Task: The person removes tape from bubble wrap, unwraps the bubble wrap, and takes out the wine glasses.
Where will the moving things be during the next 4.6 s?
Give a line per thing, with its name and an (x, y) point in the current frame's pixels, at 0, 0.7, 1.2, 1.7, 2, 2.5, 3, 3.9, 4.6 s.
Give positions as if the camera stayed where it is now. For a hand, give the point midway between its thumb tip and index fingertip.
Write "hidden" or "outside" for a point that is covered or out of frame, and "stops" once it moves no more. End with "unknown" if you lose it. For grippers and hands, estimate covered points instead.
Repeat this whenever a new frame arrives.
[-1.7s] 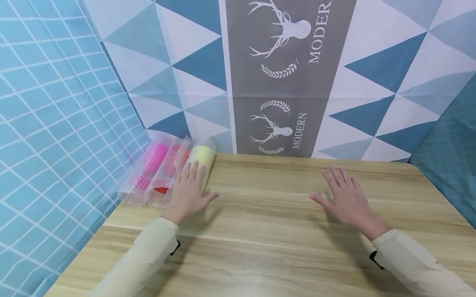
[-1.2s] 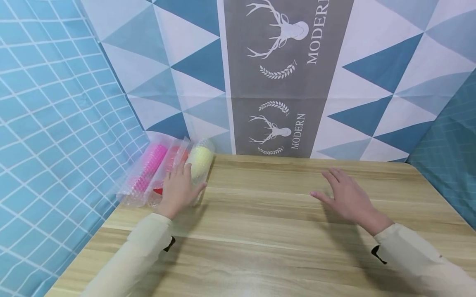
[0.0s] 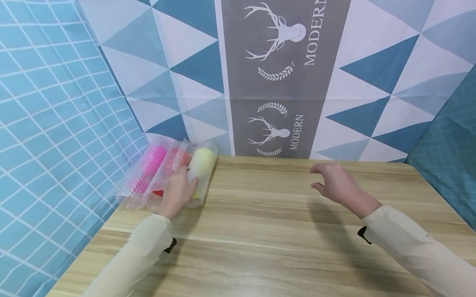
yellow plastic wine glass: (200, 169) (206, 169) (207, 170) (209, 170) (218, 174) (232, 180) (240, 184) (256, 187) (265, 191)
clear bubble wrap sheet: (199, 175) (205, 175) (205, 175) (207, 176) (217, 181) (231, 187) (238, 192) (254, 195) (264, 201)
left hand: (186, 174) (192, 177) (192, 178) (199, 185) (210, 193) (222, 201) (233, 208) (253, 210) (265, 217)
right hand: (309, 181) (301, 182) (301, 186) (301, 186) (298, 184) (293, 176) (284, 168) (277, 170) (271, 173)

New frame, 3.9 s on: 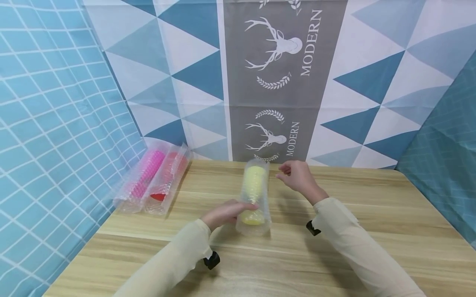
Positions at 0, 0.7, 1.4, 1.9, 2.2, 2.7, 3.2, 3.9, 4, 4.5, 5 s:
yellow plastic wine glass: (254, 190) (264, 194) (267, 196) (267, 196) (267, 196) (267, 196) stops
clear bubble wrap sheet: (254, 196) (264, 201) (268, 203) (267, 203) (268, 202) (268, 203) (268, 203) (269, 205) stops
left hand: (251, 212) (263, 219) (266, 220) (265, 217) (267, 215) (268, 214) (267, 214) (268, 217) (268, 218) stops
right hand: (275, 173) (269, 177) (268, 182) stops

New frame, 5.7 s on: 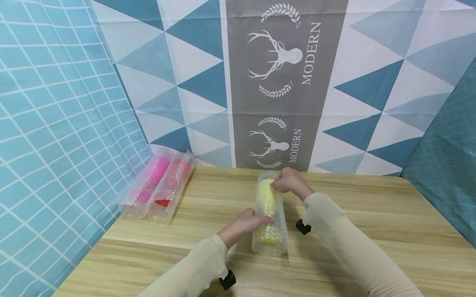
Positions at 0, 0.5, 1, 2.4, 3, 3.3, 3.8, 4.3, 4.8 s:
right hand: (269, 188) (272, 187) (272, 187) (279, 187) (277, 187) (277, 186) (279, 186) (280, 184) (293, 186)

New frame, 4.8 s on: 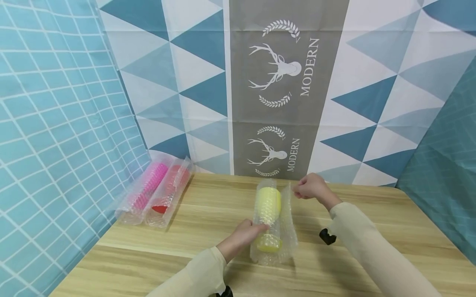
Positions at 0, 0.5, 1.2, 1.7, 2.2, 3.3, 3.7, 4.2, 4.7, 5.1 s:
clear bubble wrap sheet: (273, 222) (280, 227) (282, 226) (283, 226) (280, 227) (270, 226) stops
left hand: (261, 229) (260, 230) (261, 229) (260, 229) (259, 209) (224, 232) (218, 235) (219, 235) (220, 236) (221, 227)
right hand: (291, 193) (306, 201) (299, 219) (305, 232) (296, 241) (301, 249) (300, 249) (299, 249) (298, 248) (298, 225)

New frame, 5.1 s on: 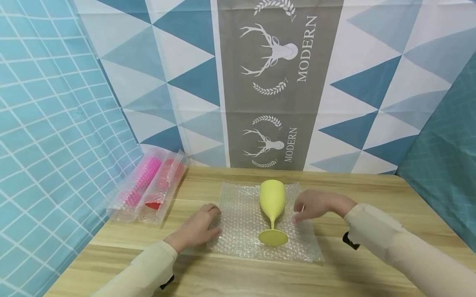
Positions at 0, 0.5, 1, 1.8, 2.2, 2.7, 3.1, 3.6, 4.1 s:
left hand: (216, 224) (212, 218) (210, 224) (210, 230) (212, 232) stops
right hand: (295, 221) (288, 190) (287, 188) (281, 190) (277, 191) (271, 188) (265, 190) (265, 188) (259, 189)

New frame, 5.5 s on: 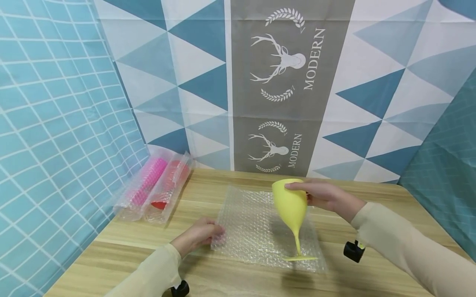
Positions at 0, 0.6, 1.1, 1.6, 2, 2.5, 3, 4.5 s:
yellow plastic wine glass: (292, 215) (305, 210) (302, 199) (306, 189) (313, 183) (324, 170) (336, 162) (346, 166)
right hand: (283, 192) (295, 186) (299, 171) (304, 165) (315, 160) (329, 150) (344, 144) (354, 152)

